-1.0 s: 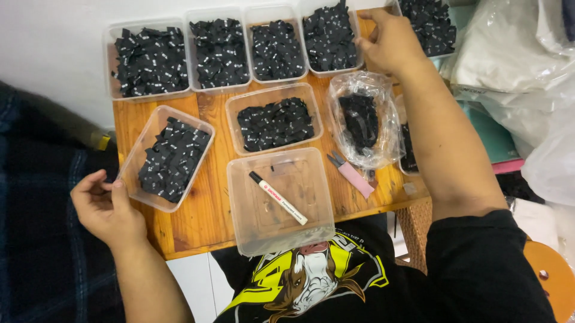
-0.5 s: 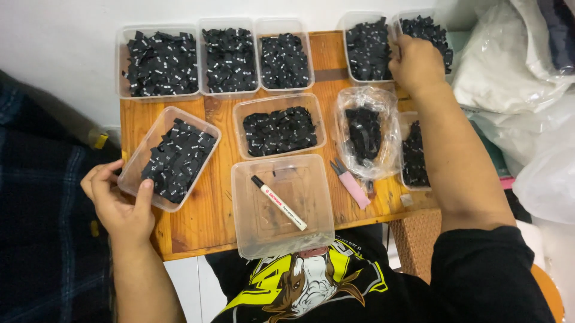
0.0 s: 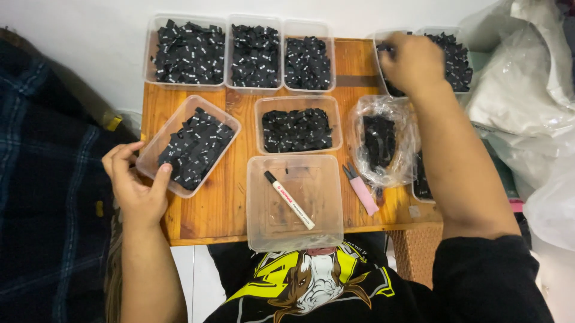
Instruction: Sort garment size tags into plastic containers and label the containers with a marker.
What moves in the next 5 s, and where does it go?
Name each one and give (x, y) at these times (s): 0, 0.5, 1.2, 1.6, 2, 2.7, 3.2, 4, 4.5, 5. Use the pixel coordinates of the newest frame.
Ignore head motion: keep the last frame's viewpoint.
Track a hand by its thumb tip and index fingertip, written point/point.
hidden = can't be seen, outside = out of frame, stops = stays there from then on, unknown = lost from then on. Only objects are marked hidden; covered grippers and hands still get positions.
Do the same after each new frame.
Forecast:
clear tub partly filled with flat black tags: (190, 146) (200, 144) (201, 144) (201, 144) (201, 145) (199, 147) (197, 147) (166, 87) (179, 61) (193, 72)
wide clear tub of black tags: (187, 52) (187, 52) (187, 52) (187, 52) (187, 52) (187, 52) (204, 59) (247, 53) (254, 61) (254, 61)
narrow clear tub of black tags: (254, 54) (254, 54) (254, 54) (267, 54) (300, 58) (311, 59) stops
narrow clear tub of black tags: (308, 58) (322, 64) (356, 65) (361, 62) stops
narrow clear tub of black tags: (398, 63) (410, 65) stops
left hand: (165, 165)/(141, 145) (178, 165)/(155, 145) (179, 164)/(155, 143) (179, 164)/(154, 144) (179, 166)/(155, 144) (178, 167)/(155, 148) (202, 188)/(166, 149) (196, 125)/(137, 94) (205, 91)/(147, 61) (170, 83)/(124, 65)
right hand: (386, 55)/(389, 46) (350, 69)/(342, 58) (342, 66)/(338, 52) (285, 89)/(300, 89) (306, 85)/(341, 96) (291, 76)/(299, 59) (228, 93)/(236, 89) (273, 80)/(279, 68) (347, 164)/(346, 141) (387, 187)/(389, 178)

